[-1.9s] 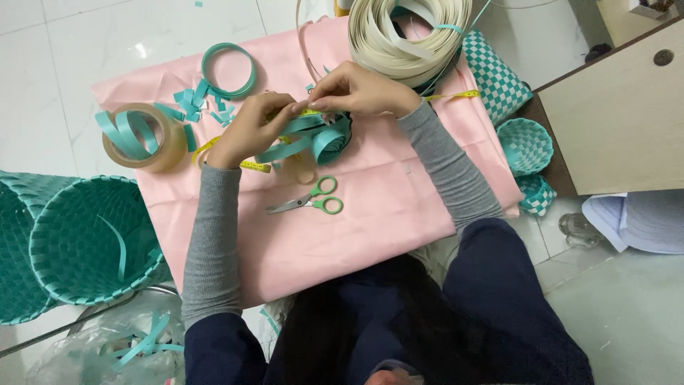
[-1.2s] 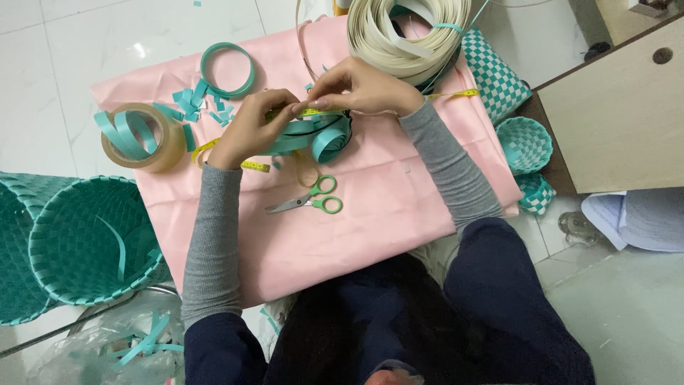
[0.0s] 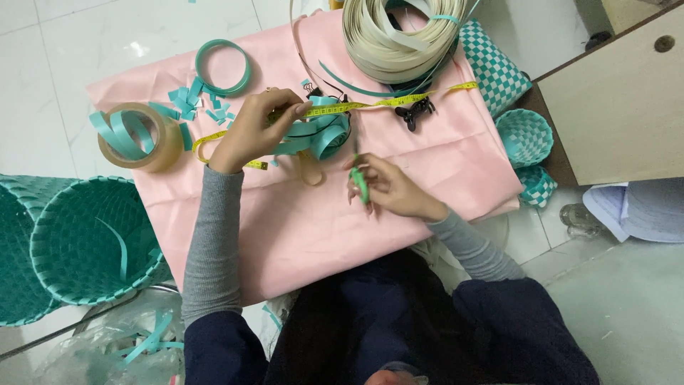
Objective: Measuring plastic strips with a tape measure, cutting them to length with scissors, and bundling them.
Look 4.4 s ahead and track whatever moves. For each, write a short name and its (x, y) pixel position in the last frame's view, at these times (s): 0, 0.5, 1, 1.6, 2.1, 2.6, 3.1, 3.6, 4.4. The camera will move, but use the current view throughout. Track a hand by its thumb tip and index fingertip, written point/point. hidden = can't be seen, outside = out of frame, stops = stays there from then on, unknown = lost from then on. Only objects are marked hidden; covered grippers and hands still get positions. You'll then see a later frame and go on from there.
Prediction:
green-handled scissors: (358, 174) (328, 153) (324, 148) stops
yellow tape measure: (312, 111) (313, 113) (312, 113) (312, 114) (312, 113) (312, 113) (312, 107) (308, 100) (284, 120)
right hand: (356, 190)/(349, 163) (319, 170)/(317, 158) (315, 162)/(312, 148) (315, 162)/(313, 146) (316, 163)/(312, 147) (314, 165)/(310, 147) (313, 166)/(312, 148) (314, 165)/(313, 149) (319, 165)/(319, 145)

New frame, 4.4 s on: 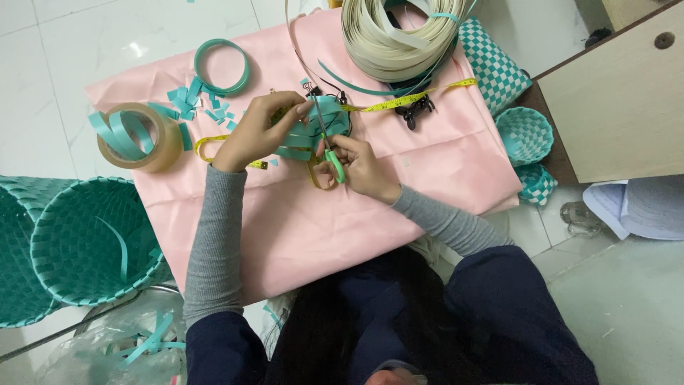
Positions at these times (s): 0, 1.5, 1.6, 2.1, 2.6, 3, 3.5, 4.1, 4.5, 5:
green-handled scissors: (327, 144) (331, 142) (331, 142) (331, 139) (334, 140) (340, 132) (346, 128) stops
curled teal plastic strip: (298, 138) (305, 140) (304, 140) (304, 139) (305, 142) (309, 144) (284, 138) (242, 116) (206, 105) (226, 59)
left hand: (301, 107)/(310, 117) (309, 109)/(316, 124) (310, 109)/(315, 122) (307, 107)/(311, 120) (310, 110)/(316, 121) (314, 118)/(319, 127) (295, 162)/(285, 63) (222, 120)/(233, 87) (188, 97)/(168, 61) (208, 68)/(180, 54)
right hand: (319, 163)/(318, 143) (321, 163)/(322, 145) (321, 164)/(322, 143) (321, 158)/(320, 137) (323, 160)/(324, 144) (326, 151)/(329, 136) (333, 147)/(333, 131) stops

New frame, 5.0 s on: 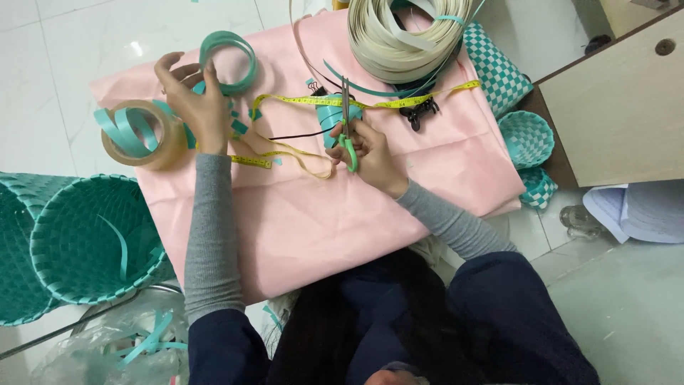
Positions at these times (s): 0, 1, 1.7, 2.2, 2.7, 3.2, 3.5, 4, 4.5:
green-handled scissors: (346, 130) (317, 190) (312, 212) stops
teal strip bundle tied with black cord: (333, 118) (333, 118) (319, 119) (308, 128) (311, 132) (313, 135) (314, 135) (316, 132) (324, 124)
left hand: (209, 68)/(181, 54) (182, 44)/(131, 15) (329, 149)/(320, 86) (327, 159)/(300, 100) (320, 165)/(303, 102) (327, 168)/(300, 89) (327, 166)/(294, 84) (331, 164)/(289, 83) (322, 155)/(296, 110)
right hand: (336, 153)/(335, 135) (319, 218)/(302, 188) (341, 222)/(297, 189) (320, 146)/(323, 118) (324, 159)/(318, 107) (327, 166)/(315, 111) (327, 160)/(315, 110) (325, 161)/(317, 105) (337, 148)/(322, 98)

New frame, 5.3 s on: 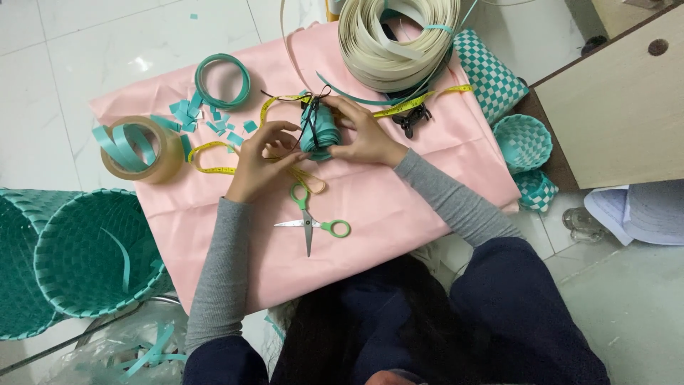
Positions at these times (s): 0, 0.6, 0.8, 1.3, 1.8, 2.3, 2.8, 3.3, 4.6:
left hand: (305, 157)/(296, 131) (257, 138)/(250, 112) (224, 131)/(214, 97) (289, 152)/(299, 142) (288, 157)/(295, 134) (305, 150)/(300, 135) (303, 150)/(302, 124) (300, 153)/(294, 128) (303, 155)/(296, 126)
right hand: (330, 152)/(320, 101) (327, 149)/(320, 97) (329, 149)/(320, 95) (331, 149)/(323, 94) stops

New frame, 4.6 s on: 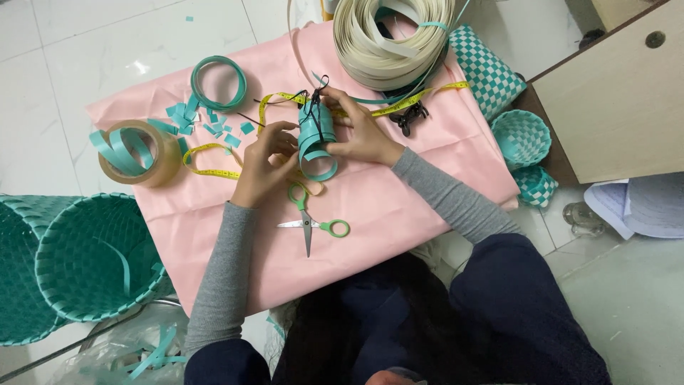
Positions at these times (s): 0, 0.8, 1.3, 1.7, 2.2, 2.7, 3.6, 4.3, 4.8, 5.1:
teal strip bundle tied with black cord: (316, 127) (316, 125) (315, 125) (317, 121) (317, 121) (317, 119) (318, 115) stops
left hand: (299, 155)/(292, 127) (295, 147)/(291, 126) (294, 144)/(286, 130) (298, 143)/(290, 129) (296, 144)/(300, 135) (285, 140)/(285, 133) (240, 124)/(233, 114) (215, 125)/(202, 109) (222, 128)/(207, 112) (202, 144)/(200, 126)
right hand: (329, 147)/(321, 90) (327, 146)/(322, 90) (323, 146)/(321, 89) (325, 143)/(325, 87) (325, 145)/(326, 88) (325, 143)/(327, 85) (322, 140)/(330, 86) stops

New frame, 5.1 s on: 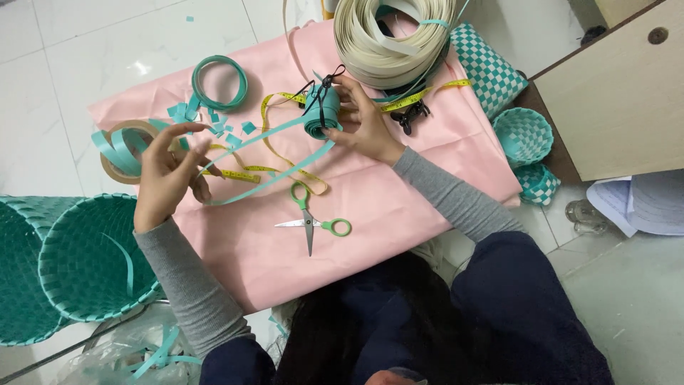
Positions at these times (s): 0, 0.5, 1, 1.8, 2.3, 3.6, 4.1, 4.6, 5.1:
left hand: (202, 144)/(200, 125) (295, 154)/(299, 137) (288, 135)/(288, 123) (298, 141)/(295, 127) (295, 155)/(293, 126) (299, 151)/(295, 142) (284, 140)/(286, 133) (280, 135)/(279, 142) (221, 130)/(206, 115)

